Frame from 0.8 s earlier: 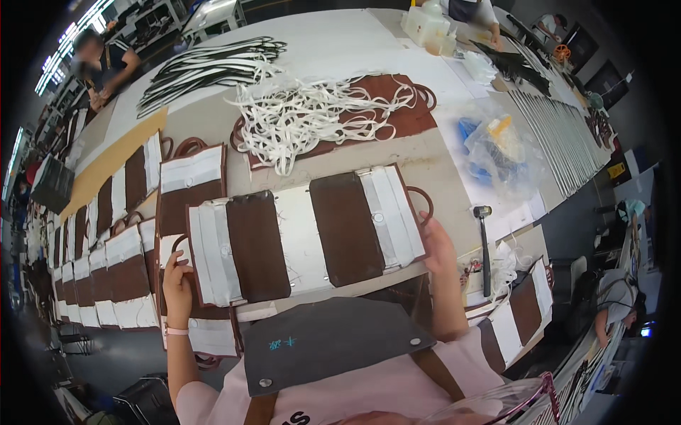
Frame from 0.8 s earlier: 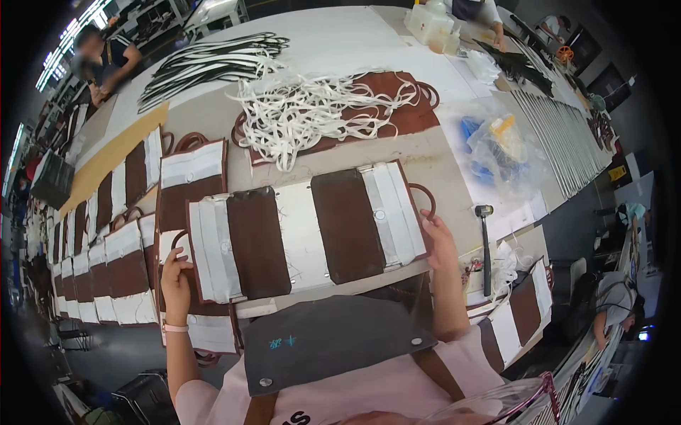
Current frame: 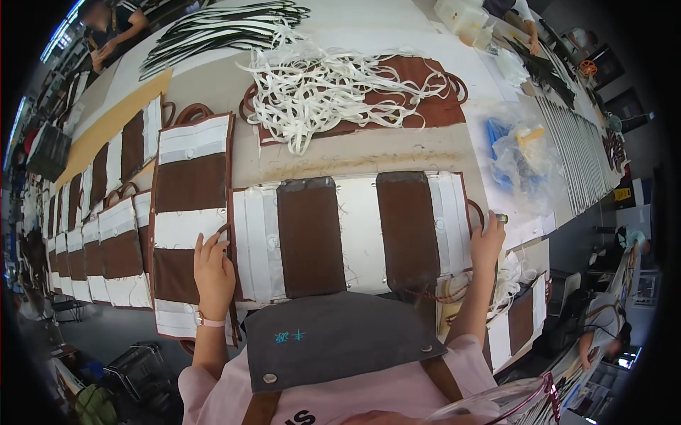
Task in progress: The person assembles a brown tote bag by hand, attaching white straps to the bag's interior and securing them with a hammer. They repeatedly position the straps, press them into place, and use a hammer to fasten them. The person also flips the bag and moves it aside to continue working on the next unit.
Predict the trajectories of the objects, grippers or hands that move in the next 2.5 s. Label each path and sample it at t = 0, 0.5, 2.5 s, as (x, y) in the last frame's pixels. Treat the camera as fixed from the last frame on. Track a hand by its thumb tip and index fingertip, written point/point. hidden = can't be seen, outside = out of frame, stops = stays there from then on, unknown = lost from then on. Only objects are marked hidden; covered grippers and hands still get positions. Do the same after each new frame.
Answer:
left hand: (225, 256)/(229, 243) (280, 241)/(280, 208) (280, 234)/(275, 204)
right hand: (479, 225)/(489, 211) (411, 206)/(423, 186) outside

